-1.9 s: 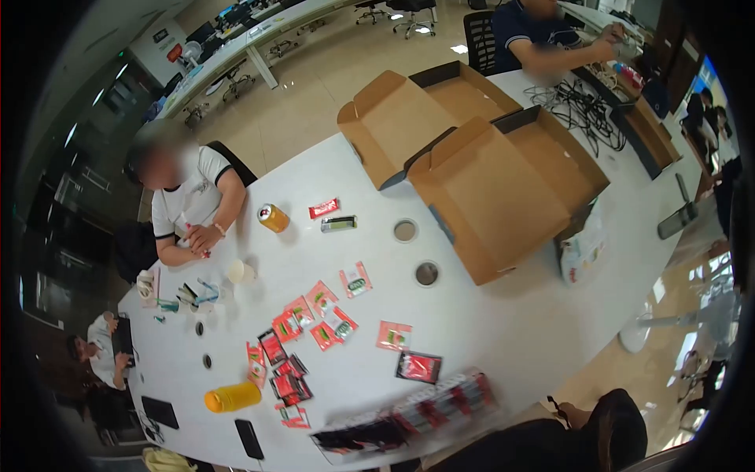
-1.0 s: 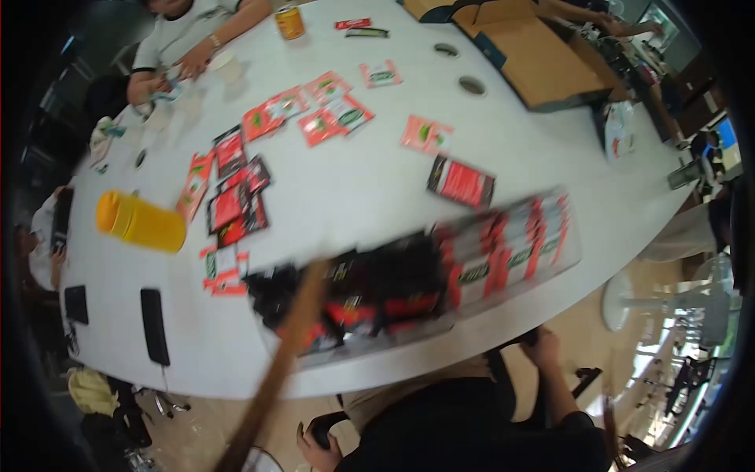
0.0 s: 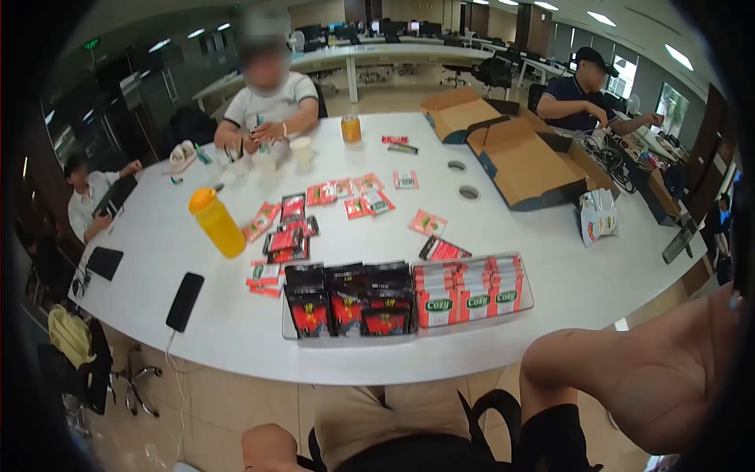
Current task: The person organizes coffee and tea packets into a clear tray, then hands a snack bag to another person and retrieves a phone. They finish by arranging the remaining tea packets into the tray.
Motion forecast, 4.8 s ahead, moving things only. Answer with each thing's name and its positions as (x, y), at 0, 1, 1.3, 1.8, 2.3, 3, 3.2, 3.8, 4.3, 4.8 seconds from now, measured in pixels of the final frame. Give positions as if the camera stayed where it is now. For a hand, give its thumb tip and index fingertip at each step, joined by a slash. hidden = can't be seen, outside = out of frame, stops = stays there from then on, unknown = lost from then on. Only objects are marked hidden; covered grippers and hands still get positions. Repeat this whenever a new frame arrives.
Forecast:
bunch of black and red coffee packets: (284, 244) (284, 244) (284, 244) (290, 245) (289, 239) (244, 283) (243, 294) (261, 331) (281, 335) (256, 325)

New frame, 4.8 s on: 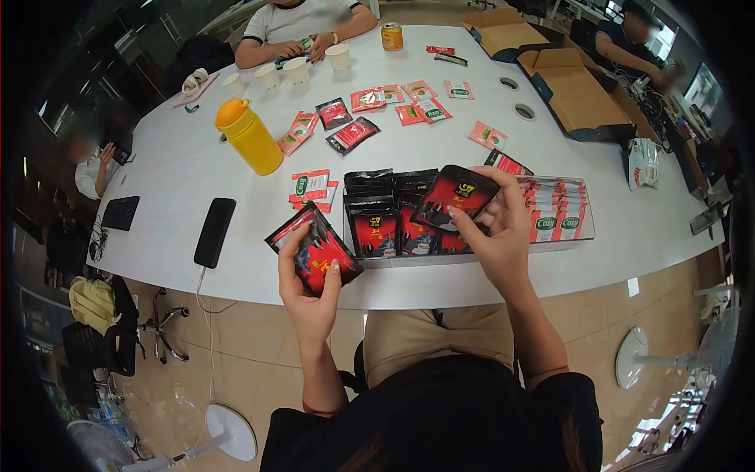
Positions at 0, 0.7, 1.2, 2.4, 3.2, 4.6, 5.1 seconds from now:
bunch of black and red coffee packets: (315, 248) (358, 246) (405, 229) hidden hidden hidden hidden
white snack bag: (643, 164) (643, 164) (643, 164) (637, 165) (655, 171) (655, 173) (654, 110)
left hand: (334, 261)/(305, 225) (346, 257)/(338, 222) (382, 242)/(384, 218) (500, 282)/(496, 257) (484, 283)/(490, 260) (481, 284)/(474, 277) (488, 292)/(482, 283)
right hand: (453, 209)/(469, 171) (436, 238)/(432, 206) (440, 233)/(441, 209) (652, 156)/(658, 155) (670, 179)/(671, 181) (671, 191)/(677, 195) (680, 131)/(681, 124)

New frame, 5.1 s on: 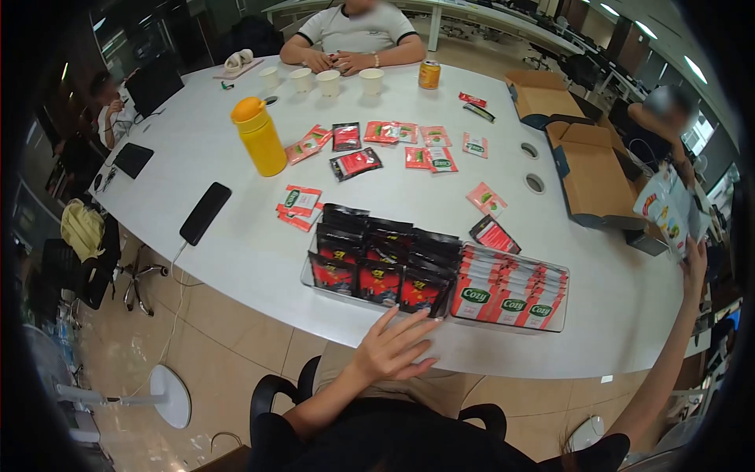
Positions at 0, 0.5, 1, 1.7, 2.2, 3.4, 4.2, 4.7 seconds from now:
white snack bag: (669, 210) (454, 59) (339, 82) (290, 99) (267, 111) (220, 96) stops
left hand: (429, 356)/(425, 346) (265, 267)/(256, 251) (269, 262)/(263, 248) (265, 263)/(267, 257) (264, 261)/(264, 257) (265, 264)/(270, 262) unknown
right hand: (690, 236)/(694, 229) (493, 69)/(511, 58) (356, 81)/(374, 67) (298, 103)/(317, 85) (272, 114)/(288, 102) (286, 85)/(286, 93) unknown

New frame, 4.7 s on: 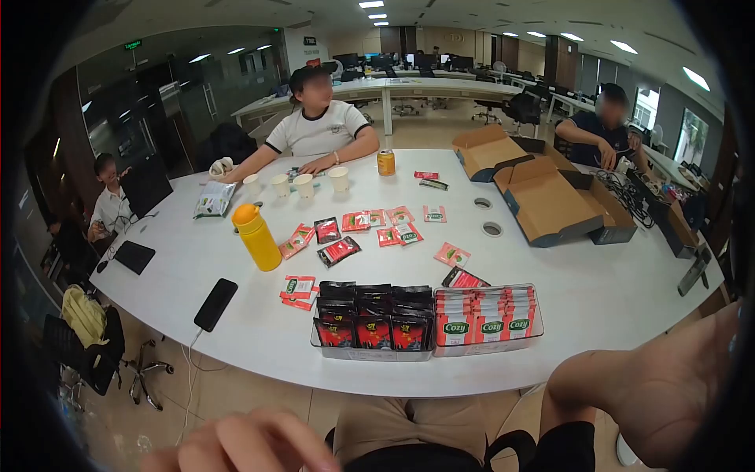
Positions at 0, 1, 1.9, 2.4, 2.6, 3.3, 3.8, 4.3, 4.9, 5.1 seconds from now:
black and red coffee packet: (465, 280) (465, 280) (467, 259) (465, 318) (460, 376) (467, 383) (445, 389) (406, 364) (405, 313) (394, 316)

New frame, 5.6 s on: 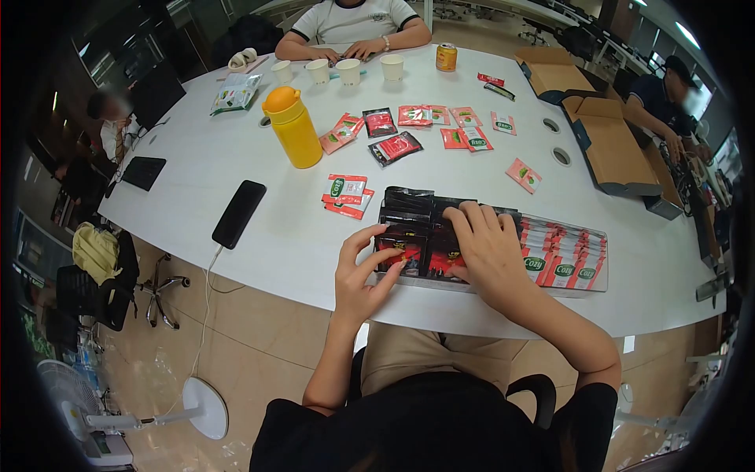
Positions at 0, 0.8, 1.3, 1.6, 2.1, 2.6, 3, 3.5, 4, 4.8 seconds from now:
black and red coffee packet: (395, 147) (395, 147) (403, 139) (391, 121) (464, 222) (500, 251) (497, 256) (498, 254) (495, 255) hidden
left hand: (396, 265)/(397, 251) (365, 196)/(370, 180) (387, 156)/(391, 139) (379, 133)/(379, 118) (451, 219)/(449, 197) (487, 278)/(510, 255) (480, 273)/(531, 210) (482, 277)/(525, 212) (474, 278)/(527, 213) (378, 197)/(374, 164)
right hand: (458, 266)/(451, 215) (506, 245)/(522, 219) (603, 283)/(594, 278) stops

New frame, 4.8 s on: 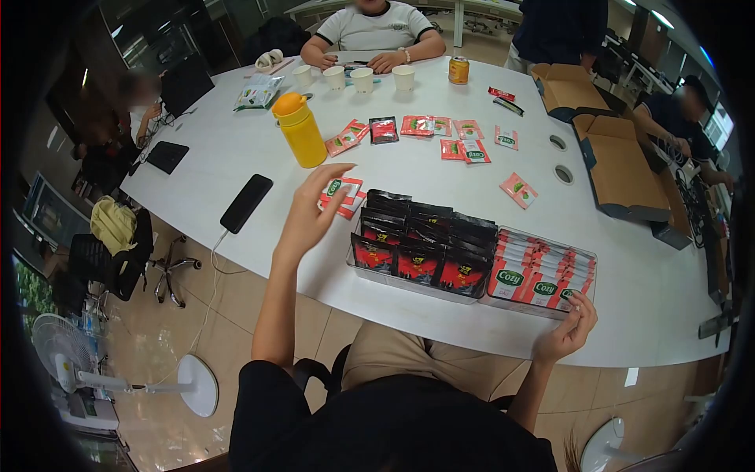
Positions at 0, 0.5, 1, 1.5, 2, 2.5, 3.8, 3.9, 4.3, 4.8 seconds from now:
pair of red Cozy tea packets: (342, 196) (357, 186) (362, 171) (355, 172) (362, 183) (359, 188) (361, 184) (362, 186) (352, 191) (352, 191)
pink tea packet: (518, 190) (518, 190) (518, 190) (518, 190) (519, 191) (519, 149) (464, 133) (471, 129) (527, 126) (493, 292)
red and white Cozy tea packet: (506, 137) (506, 137) (506, 137) (506, 137) (506, 137) (506, 137) (468, 135) (475, 132) (512, 131) (489, 298)
pink tea packet: (468, 129) (468, 129) (468, 129) (468, 129) (468, 129) (468, 129) (462, 130) (469, 128) (489, 123) (480, 298)
left hand: (354, 197)/(354, 168) (361, 204)/(362, 181) (352, 182)/(359, 165) (348, 175)/(344, 163) (352, 190)/(360, 176) (368, 211)/(370, 181) (372, 203)/(369, 180) (371, 203)/(369, 181) (326, 168)/(324, 150) (459, 308)/(473, 269)
right hand: (578, 308)/(570, 300) (572, 303)/(572, 295) (563, 247)/(562, 242) (484, 168)/(475, 149) (512, 189)/(525, 172) (521, 163)/(524, 151) (472, 144)/(475, 127) (477, 141)/(482, 125) (515, 131)/(512, 127) (469, 307)/(478, 283)

